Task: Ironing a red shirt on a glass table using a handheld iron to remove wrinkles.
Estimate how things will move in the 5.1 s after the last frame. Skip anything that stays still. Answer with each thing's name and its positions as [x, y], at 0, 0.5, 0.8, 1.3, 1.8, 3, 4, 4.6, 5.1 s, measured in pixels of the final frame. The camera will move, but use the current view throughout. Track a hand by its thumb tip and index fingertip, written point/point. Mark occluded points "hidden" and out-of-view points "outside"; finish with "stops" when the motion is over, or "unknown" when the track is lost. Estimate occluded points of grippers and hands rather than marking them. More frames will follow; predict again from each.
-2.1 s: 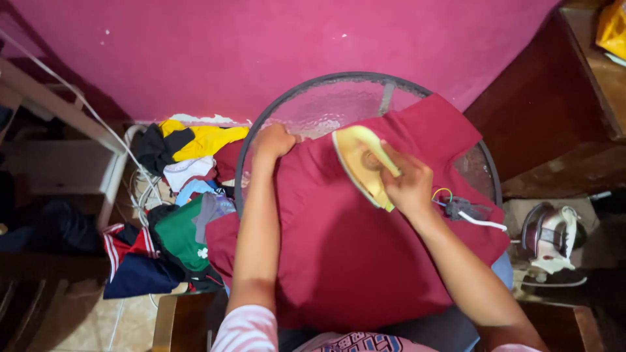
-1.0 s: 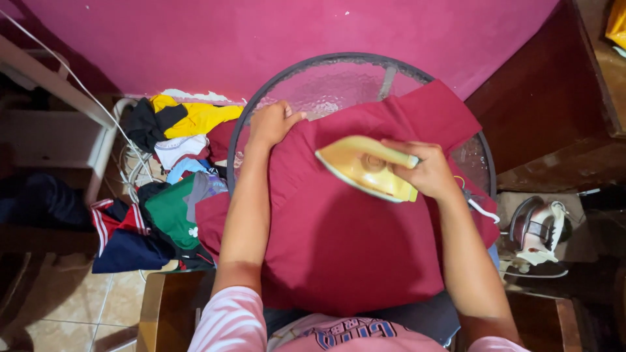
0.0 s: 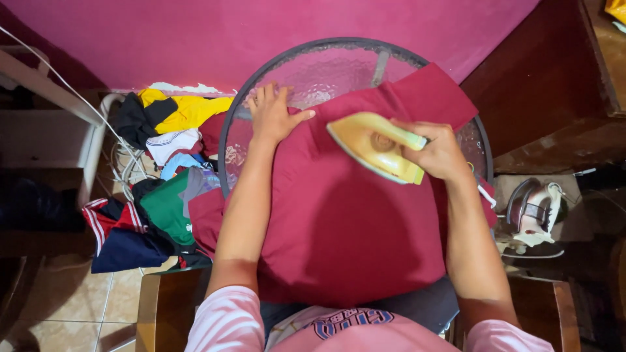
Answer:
yellow handheld iron: [377, 147] [384, 131] [373, 145] [377, 155] [379, 158] [371, 150] [387, 126] [384, 134] [389, 124]
left hand: [314, 114]/[292, 90] [318, 117]/[318, 104] [316, 115]/[320, 106] [320, 120]/[318, 102] [324, 123]/[331, 113] [322, 119]/[325, 110] [325, 120]/[325, 107] [321, 118]/[313, 102] [319, 112]/[300, 94]
right hand: [398, 148]/[392, 125] [407, 131]/[406, 105] [393, 143]/[390, 128] [400, 152]/[394, 132] [400, 155]/[396, 131] [389, 150]/[389, 126] [403, 130]/[407, 99] [405, 136]/[406, 109] [408, 126]/[412, 97]

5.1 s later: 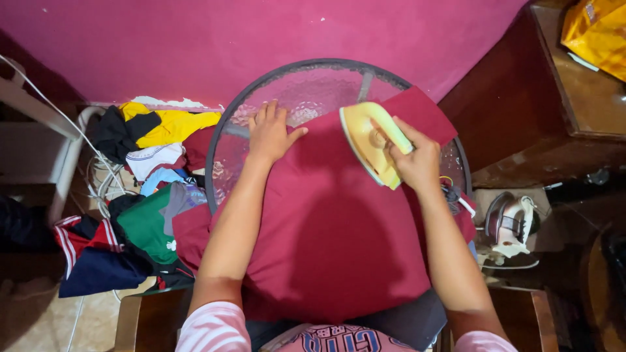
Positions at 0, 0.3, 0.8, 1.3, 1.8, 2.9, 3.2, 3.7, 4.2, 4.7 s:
yellow handheld iron: [374, 143] [367, 163] [328, 185] [350, 165] [363, 181] [313, 171] [323, 165] [340, 149] [302, 168] [289, 151]
left hand: [306, 130]/[287, 113] [303, 127]/[287, 113] [300, 128]/[270, 104] [300, 125]/[269, 102] [289, 132]/[261, 103] [275, 132]/[245, 102] [274, 131]/[245, 102] [268, 154]/[242, 104] stops
right hand: [391, 145]/[395, 118] [383, 162]/[383, 136] [347, 180]/[341, 166] [371, 165]/[365, 144] [385, 179]/[378, 155] [331, 169]/[326, 150] [343, 162]/[336, 143] [362, 149]/[359, 126] [322, 168]/[315, 148] [309, 147]/[299, 129]

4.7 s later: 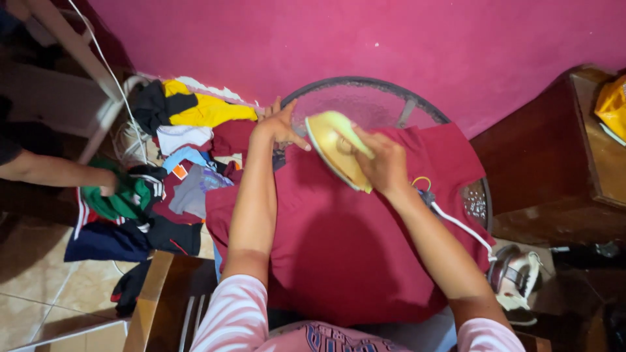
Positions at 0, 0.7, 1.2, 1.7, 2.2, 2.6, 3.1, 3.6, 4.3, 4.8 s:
yellow handheld iron: [338, 150] [364, 161] [337, 170] [324, 200] [332, 208] [340, 226] [345, 209] [383, 195] [381, 194] [389, 189]
red shirt: [347, 223] [347, 223] [347, 223] [347, 223] [347, 223] [347, 223] [347, 223] [347, 223] [356, 219] [359, 217]
left hand: [312, 154]/[294, 101] [313, 137]/[294, 97] [313, 137]/[293, 94] [315, 136]/[293, 93] [316, 138]/[294, 94] [316, 139]/[293, 96] [317, 135]/[293, 91] [322, 137]/[318, 100] [354, 143]/[330, 135] [369, 135]/[354, 121]
right hand: [357, 150]/[353, 131] [384, 159]/[380, 139] [355, 168]/[351, 153] [336, 203]/[335, 187] [348, 203]/[343, 187] [355, 236]/[350, 212] [370, 205]/[360, 183] [404, 191]/[404, 166] [400, 195]/[399, 173] [406, 183]/[408, 162]

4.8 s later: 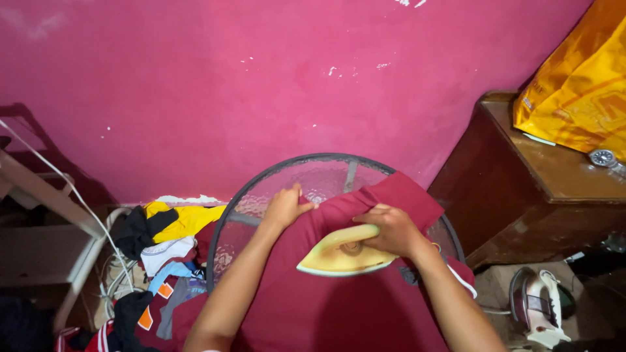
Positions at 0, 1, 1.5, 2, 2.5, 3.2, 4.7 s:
yellow handheld iron: [346, 252] [369, 231] [326, 255] [321, 238] [287, 266] [285, 271] [282, 309]
red shirt: [337, 288] [341, 280] [348, 279] stops
left hand: [315, 207]/[299, 198] [280, 279]/[254, 245] [296, 317]/[261, 268] [285, 315]/[247, 268] [254, 299]/[232, 276] [269, 312]/[235, 282] [272, 349]/[234, 280]
right hand: [361, 242]/[355, 221] [358, 222]/[386, 212] [311, 247]/[335, 234] [304, 226]/[330, 214] [271, 253]/[293, 239] [264, 268]/[283, 249] [300, 321]/[282, 279]

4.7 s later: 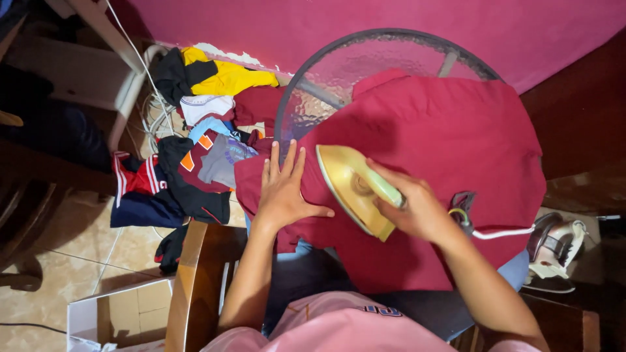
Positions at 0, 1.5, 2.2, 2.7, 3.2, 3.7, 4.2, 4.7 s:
yellow handheld iron: [357, 190] [385, 147] [381, 157] [370, 167] [366, 165] [365, 168] [409, 141] [389, 155]
left hand: [335, 220]/[303, 150] [346, 170]/[329, 131] [344, 163]/[333, 133] [331, 170]/[322, 151] [337, 179]/[317, 145] [337, 195]/[310, 153] [361, 179]/[339, 140] [357, 190]/[331, 145]
right hand: [372, 205]/[365, 162] [393, 166]/[397, 126] [397, 167]/[396, 139] [392, 173]/[385, 147] [387, 172]/[384, 148] [389, 173]/[385, 150] [424, 152]/[436, 128] [405, 165]/[408, 146]

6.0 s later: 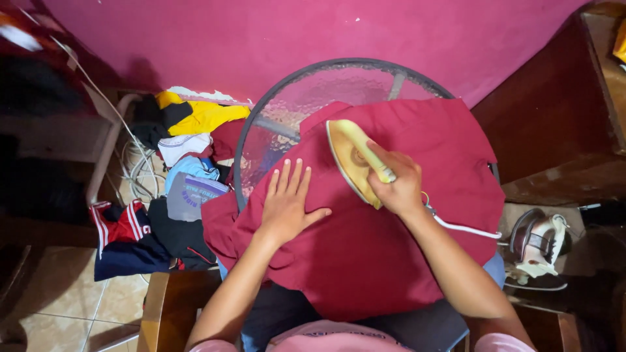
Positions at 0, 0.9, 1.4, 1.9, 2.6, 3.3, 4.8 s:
yellow handheld iron: [356, 161] [352, 166] [351, 177] [360, 169] [365, 160] [362, 147] [349, 154]
left hand: [330, 212]/[309, 169] [324, 212]/[299, 168] [327, 211]/[296, 163] [326, 213]/[295, 167] [326, 198]/[299, 153] [334, 178]/[302, 127] [333, 185]/[297, 128]
right hand: [368, 168]/[367, 146] [366, 174]/[366, 153] [368, 182]/[366, 154] [371, 181]/[372, 153] [381, 166]/[382, 143] [367, 151]/[373, 126] [364, 154]/[363, 128]

